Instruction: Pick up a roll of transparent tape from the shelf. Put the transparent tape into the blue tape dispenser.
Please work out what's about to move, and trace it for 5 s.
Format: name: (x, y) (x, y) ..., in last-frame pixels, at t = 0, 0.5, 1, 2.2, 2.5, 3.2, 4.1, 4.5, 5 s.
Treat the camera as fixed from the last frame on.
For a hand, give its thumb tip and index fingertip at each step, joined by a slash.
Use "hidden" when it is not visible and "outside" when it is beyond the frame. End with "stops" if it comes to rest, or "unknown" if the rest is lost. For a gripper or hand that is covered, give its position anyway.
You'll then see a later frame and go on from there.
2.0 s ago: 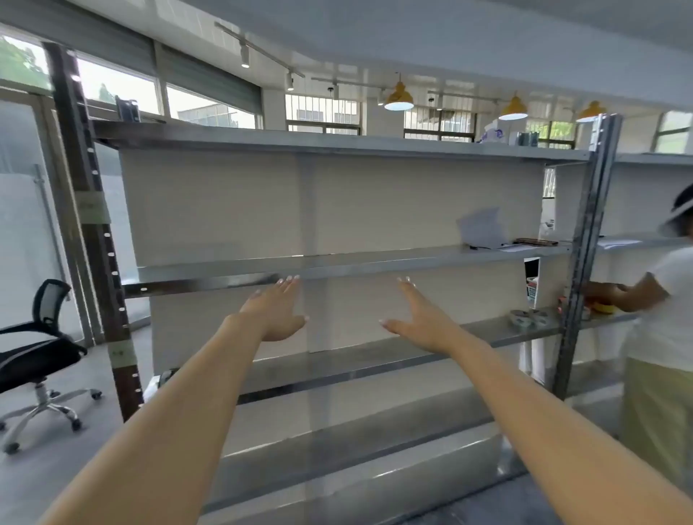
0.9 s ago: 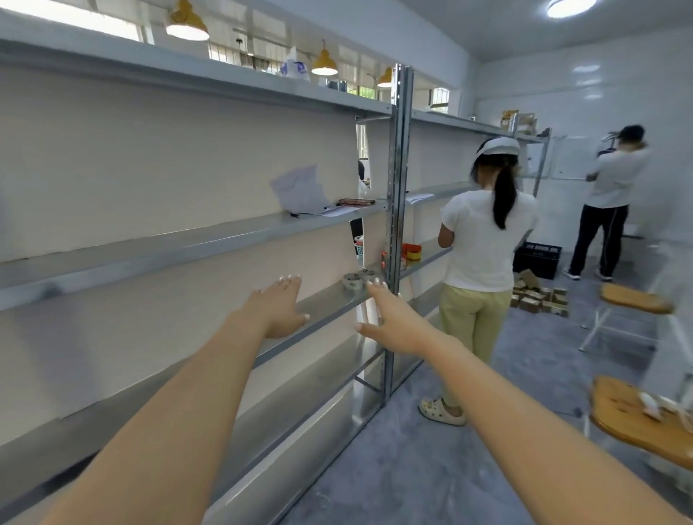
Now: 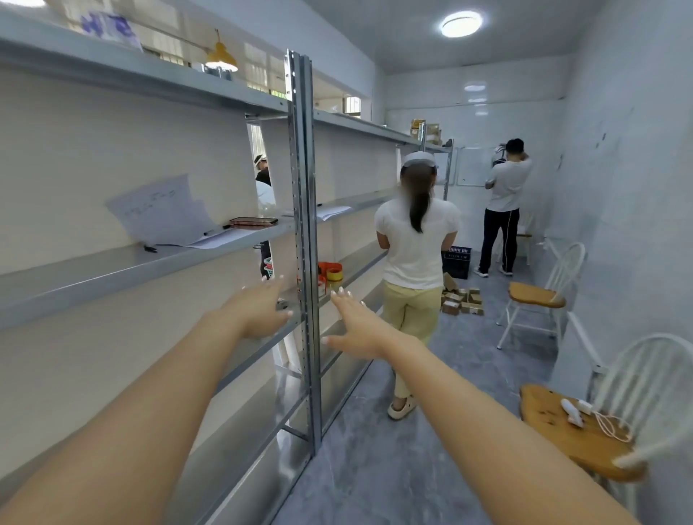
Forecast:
transparent tape roll: (260, 322) (260, 322) (260, 322) (260, 322) (258, 322) (230, 306) (87, 420) outside hidden
left hand: (291, 309)/(285, 271) (349, 279)/(341, 250) (324, 268)/(315, 246) (266, 309)/(239, 300) (274, 317)/(255, 313) (252, 302)/(235, 291) (154, 410)/(71, 412) outside unknown
right hand: (325, 336)/(333, 287) (366, 292)/(372, 260) (339, 277)/(342, 254) (274, 308)/(262, 295) (268, 321)/(254, 305) (249, 304)/(228, 294) (151, 398)/(84, 395) outside unknown

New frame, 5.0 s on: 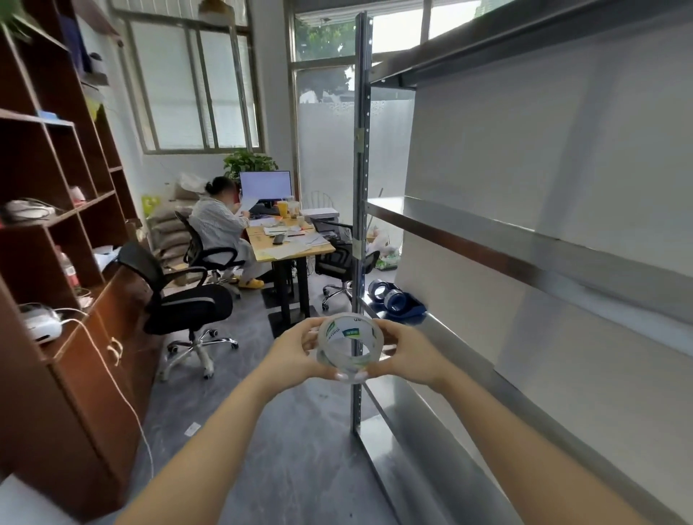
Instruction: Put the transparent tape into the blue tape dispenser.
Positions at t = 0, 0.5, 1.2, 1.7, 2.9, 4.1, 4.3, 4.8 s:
transparent tape roll: (350, 344) (324, 288) (314, 261) (362, 260) (412, 309) (402, 300) stops
empty cardboard tape core: (396, 301) (396, 301) (396, 301) (396, 301) (396, 301) (388, 291) (389, 291) (417, 288)
left hand: (344, 381)/(337, 323) (316, 309)/(317, 275) (307, 276)/(315, 252) (353, 272)/(366, 255) (407, 323)/(425, 313) (399, 286)/(400, 293) (399, 291)/(398, 300) (401, 285)/(403, 296)
right hand: (358, 376)/(356, 326) (330, 311)/(332, 280) (316, 277)/(321, 257) (363, 276)/(372, 261) (405, 321)/(414, 306) (378, 301)/(403, 291) (381, 303)/(405, 294) (418, 299)/(448, 298)

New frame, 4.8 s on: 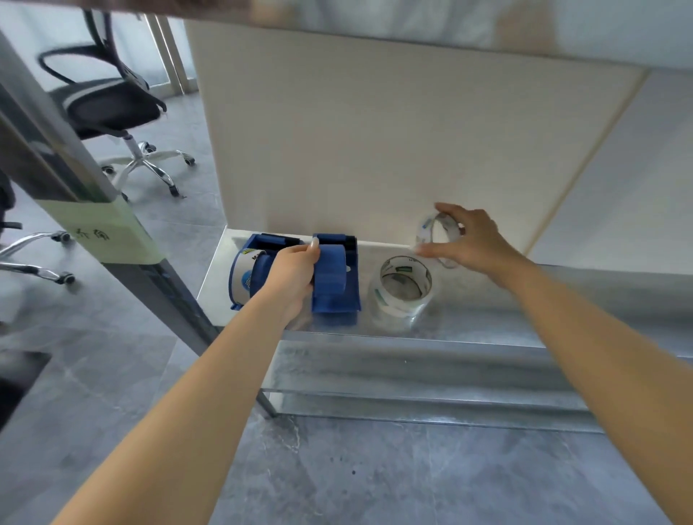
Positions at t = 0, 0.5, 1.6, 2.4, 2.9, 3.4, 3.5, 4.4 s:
transparent tape roll: (403, 286) (403, 286) (365, 283) (362, 297) (362, 297) (363, 308) stops
blue tape dispenser: (336, 276) (338, 279) (355, 258) (368, 267) (365, 279) (365, 294) (365, 299) (356, 306)
empty cardboard tape core: (439, 239) (490, 294) stops
left hand: (319, 239)/(329, 254) (331, 254)/(334, 265) (333, 244)/(351, 258) (364, 287)/(366, 276) (349, 267)/(368, 265) (353, 274)/(379, 280) (354, 277)/(377, 282) (354, 272)/(366, 275)
right hand: (409, 251)/(431, 204) (455, 284)/(444, 232) (373, 306)/(374, 246) (366, 280)/(357, 249) (359, 309)/(353, 274) (368, 289)/(369, 298) (366, 288)/(363, 294) (374, 285)/(375, 294)

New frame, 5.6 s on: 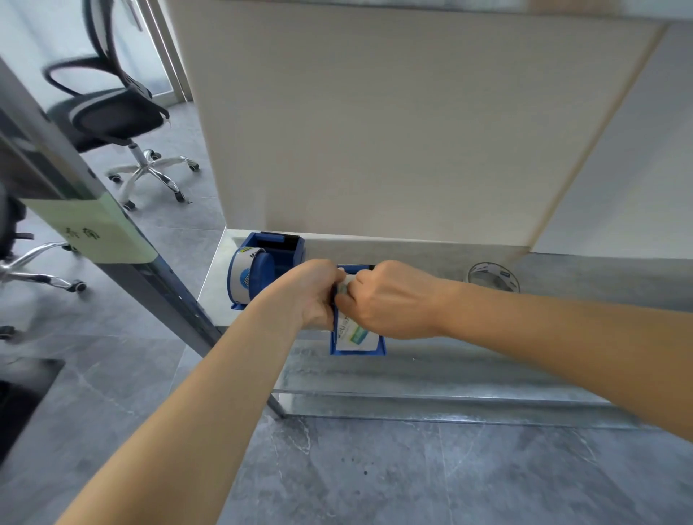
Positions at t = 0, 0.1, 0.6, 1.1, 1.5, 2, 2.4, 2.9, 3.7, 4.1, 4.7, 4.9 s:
transparent tape roll: (356, 319) (357, 319) (360, 320) (355, 328) (354, 333) (368, 323) (371, 331) (371, 330) (353, 315) (347, 284) (352, 281) (358, 279)
blue tape dispenser: (356, 314) (357, 314) (353, 315) (372, 310) (374, 316) (374, 302) (379, 306) (386, 307) (383, 298) (365, 268) (357, 278) (362, 278)
left hand: (347, 280)/(356, 280) (347, 280)/(358, 281) (357, 244)/(382, 286) (378, 328)/(369, 309) (383, 306)/(373, 311) (385, 300)/(366, 290) (386, 313)/(367, 297) (389, 311)/(374, 303) (360, 272)/(355, 291) (334, 241)/(347, 250) (342, 230)/(354, 253) (345, 227)/(350, 242)
right hand: (366, 289)/(365, 298) (362, 284)/(365, 295) (360, 279)/(371, 288) (416, 236)/(412, 253) (417, 222)/(419, 245) (421, 264)/(430, 271) (424, 291)/(427, 294) (423, 235)/(431, 239) (447, 222)/(447, 228) (381, 272)/(381, 271) (375, 272)/(356, 279) (382, 264)/(381, 278)

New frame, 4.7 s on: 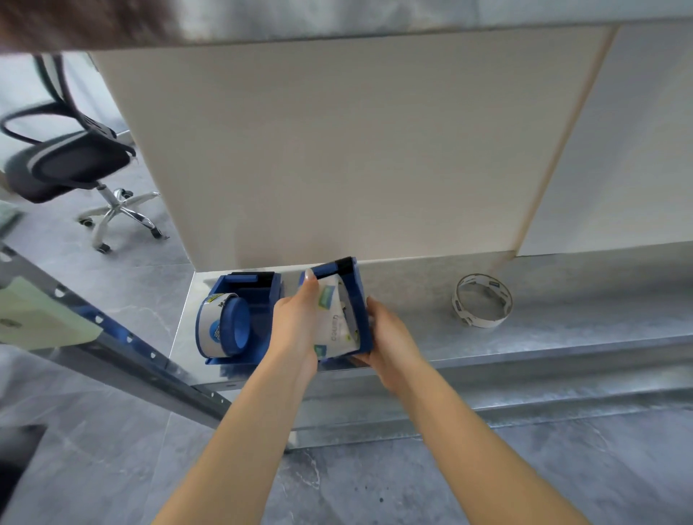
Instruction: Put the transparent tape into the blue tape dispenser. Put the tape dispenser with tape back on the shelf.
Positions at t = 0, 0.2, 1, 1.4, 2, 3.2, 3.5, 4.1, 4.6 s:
transparent tape roll: (335, 316) (341, 313) (357, 319) (346, 315) stops
blue tape dispenser: (340, 310) (346, 309) (356, 307) (343, 304) stops
empty cardboard tape core: (482, 301) (482, 301) (482, 301) (482, 301) (489, 297) outside outside outside outside
left hand: (315, 265)/(331, 288) (318, 261)/(326, 278) (345, 281)/(328, 299) (425, 232)/(416, 217) (441, 264)/(454, 272) outside outside outside outside
right hand: (358, 302)/(339, 313) (364, 292)/(366, 306) (401, 280)/(402, 287) (500, 253)/(497, 248) (546, 278)/(516, 275) outside outside outside outside

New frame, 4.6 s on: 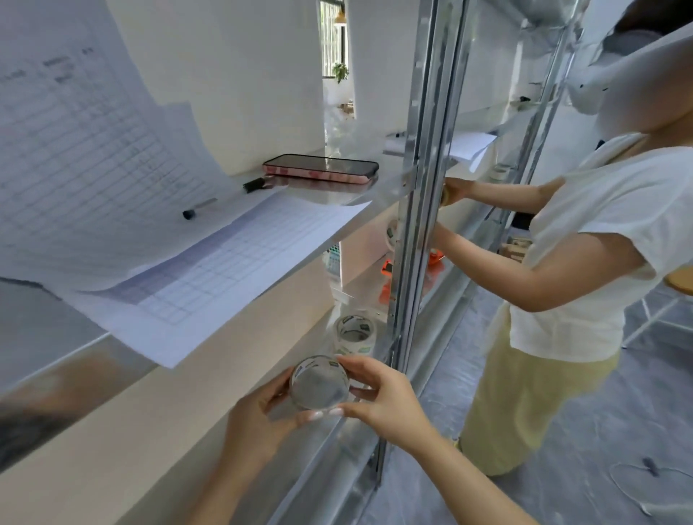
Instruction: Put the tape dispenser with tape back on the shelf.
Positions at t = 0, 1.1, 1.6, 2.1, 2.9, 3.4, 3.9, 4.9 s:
empty cardboard tape core: (319, 384) (317, 365) (317, 364) (317, 364) (317, 364) hidden hidden hidden
transparent tape roll: (355, 336) (355, 336) (355, 336) (356, 332) (227, 399) hidden hidden hidden
left hand: (325, 421)/(312, 368) (331, 378)/(302, 367) (363, 342)/(317, 319) (378, 338)/(342, 320) (261, 431)/(213, 388) unknown
right hand: (332, 411)/(336, 356) (327, 370)/(319, 351) (379, 336)/(371, 303) (362, 343)/(361, 323) (253, 419)/(233, 367) unknown

